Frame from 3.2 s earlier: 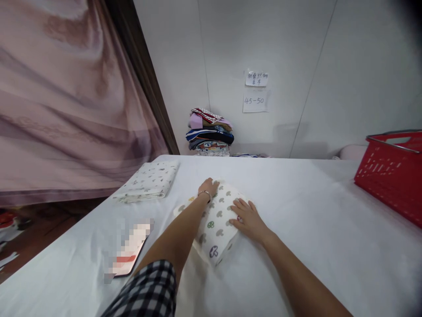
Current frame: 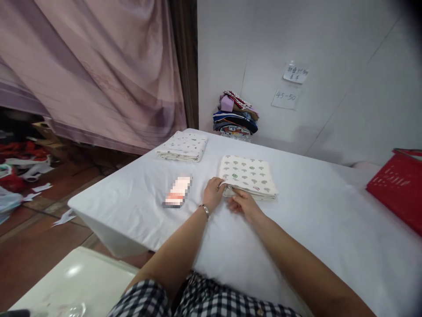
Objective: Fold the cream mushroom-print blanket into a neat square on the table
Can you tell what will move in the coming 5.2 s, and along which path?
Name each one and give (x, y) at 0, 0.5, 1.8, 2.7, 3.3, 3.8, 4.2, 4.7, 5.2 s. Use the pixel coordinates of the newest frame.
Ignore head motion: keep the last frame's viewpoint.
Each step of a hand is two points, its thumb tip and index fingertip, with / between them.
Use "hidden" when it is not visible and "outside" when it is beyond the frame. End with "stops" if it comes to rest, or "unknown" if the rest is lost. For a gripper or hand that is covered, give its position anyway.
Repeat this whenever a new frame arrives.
left hand: (224, 184)/(226, 182) (226, 186)/(228, 182) (226, 187)/(227, 181) (221, 180)/(224, 183) (225, 176)/(221, 174) (224, 178)/(221, 176) (224, 166)/(219, 166) (226, 158)/(225, 160) (225, 157)/(224, 159)
right hand: (231, 196)/(230, 189) (227, 187)/(228, 189) (235, 194)/(234, 189) (232, 190)/(231, 189) (231, 197)/(230, 195) (224, 191)/(225, 198) (225, 193)/(226, 200) (224, 195)/(224, 201) (220, 195)/(221, 205)

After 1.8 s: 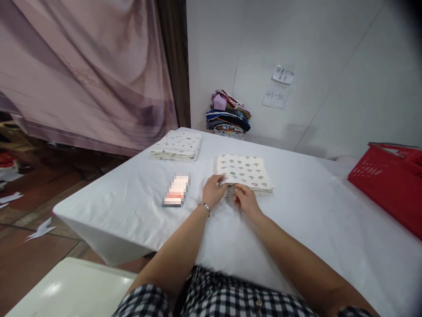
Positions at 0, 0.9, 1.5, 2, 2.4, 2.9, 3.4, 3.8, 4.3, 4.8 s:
left hand: (225, 184)/(226, 178) (221, 177)/(223, 180) (224, 173)/(219, 172) (222, 176)/(218, 173) (221, 164)/(216, 164) (222, 156)/(221, 158) (221, 155)/(220, 158) (228, 164)/(223, 158) (225, 185)/(227, 179) (219, 194)/(228, 186)
right hand: (235, 190)/(233, 186) (231, 187)/(230, 186) (231, 193)/(229, 192) (223, 187)/(225, 194) (224, 190)/(225, 196) (223, 192)/(223, 198) (220, 192)/(222, 201) (220, 191)/(223, 202) (228, 196)/(224, 197) (267, 192)/(259, 186)

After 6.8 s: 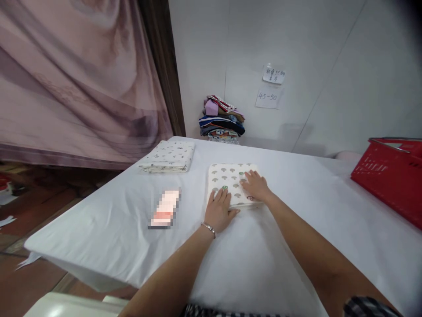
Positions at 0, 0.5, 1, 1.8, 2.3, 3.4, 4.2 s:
cream mushroom-print blanket: (234, 184) (235, 185) (234, 186) (233, 186) (235, 186) (245, 188) (260, 204)
left hand: (238, 210)/(232, 195) (239, 210)/(232, 195) (240, 211)/(233, 195) (240, 211)/(232, 195) (236, 212)/(232, 195) (234, 209)/(234, 194) (225, 204)/(226, 191)
right hand: (242, 184)/(244, 176) (246, 183)/(250, 175) (231, 179)/(233, 172) (222, 174)/(224, 166) (237, 174)/(238, 166) (267, 192)/(272, 187) (289, 216)/(298, 207)

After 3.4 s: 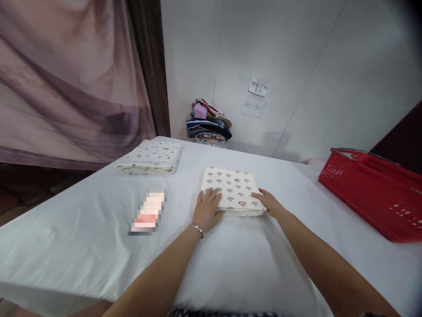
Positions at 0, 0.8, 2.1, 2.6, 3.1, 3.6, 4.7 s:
cream mushroom-print blanket: (232, 190) (246, 205) stops
left hand: (222, 210)/(222, 195) (213, 206)/(214, 193) (213, 205)/(216, 197) (219, 213)/(220, 213) (222, 210)/(223, 210) (220, 211)/(223, 210) (230, 214)/(232, 211)
right hand: (252, 193)/(256, 189) (272, 214)/(278, 206) (242, 212)/(234, 203) (241, 207)/(235, 200) (241, 208)/(235, 200) (240, 208)/(235, 201) (243, 212)/(233, 198)

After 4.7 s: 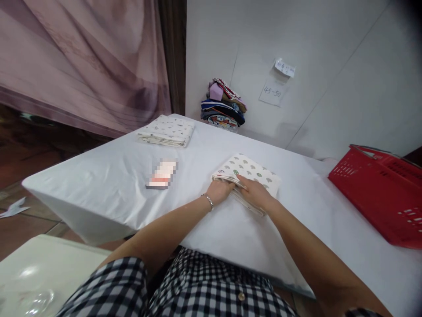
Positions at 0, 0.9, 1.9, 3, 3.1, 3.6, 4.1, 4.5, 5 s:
left hand: (231, 189)/(233, 187) (238, 192)/(238, 193) (236, 192)/(237, 193) (235, 198)/(239, 193) (236, 196)/(236, 195) (235, 196)/(234, 197) (231, 198)/(236, 195) (227, 190)/(228, 190) (218, 190)/(225, 184)
right hand: (242, 188)/(236, 175) (244, 199)/(240, 180) (250, 187)/(245, 178) (249, 190)/(243, 181) (249, 190)/(242, 181) (248, 196)/(241, 185) stops

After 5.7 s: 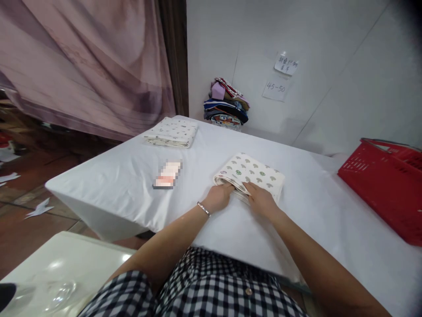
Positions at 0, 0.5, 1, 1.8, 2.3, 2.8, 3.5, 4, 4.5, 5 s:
left hand: (226, 194)/(236, 188) (229, 194)/(234, 192) (226, 186)/(228, 187) (222, 181)/(217, 176) (218, 179)/(216, 176) (220, 178)/(220, 167) (215, 184)/(227, 174) stops
right hand: (253, 196)/(244, 183) (253, 200)/(245, 187) (253, 200)/(245, 187) (252, 201)/(245, 187) (251, 201)/(244, 187) (255, 201)/(253, 187) (257, 174)/(260, 167) (253, 172)/(257, 166) (232, 161)/(236, 154) (232, 161)/(236, 154)

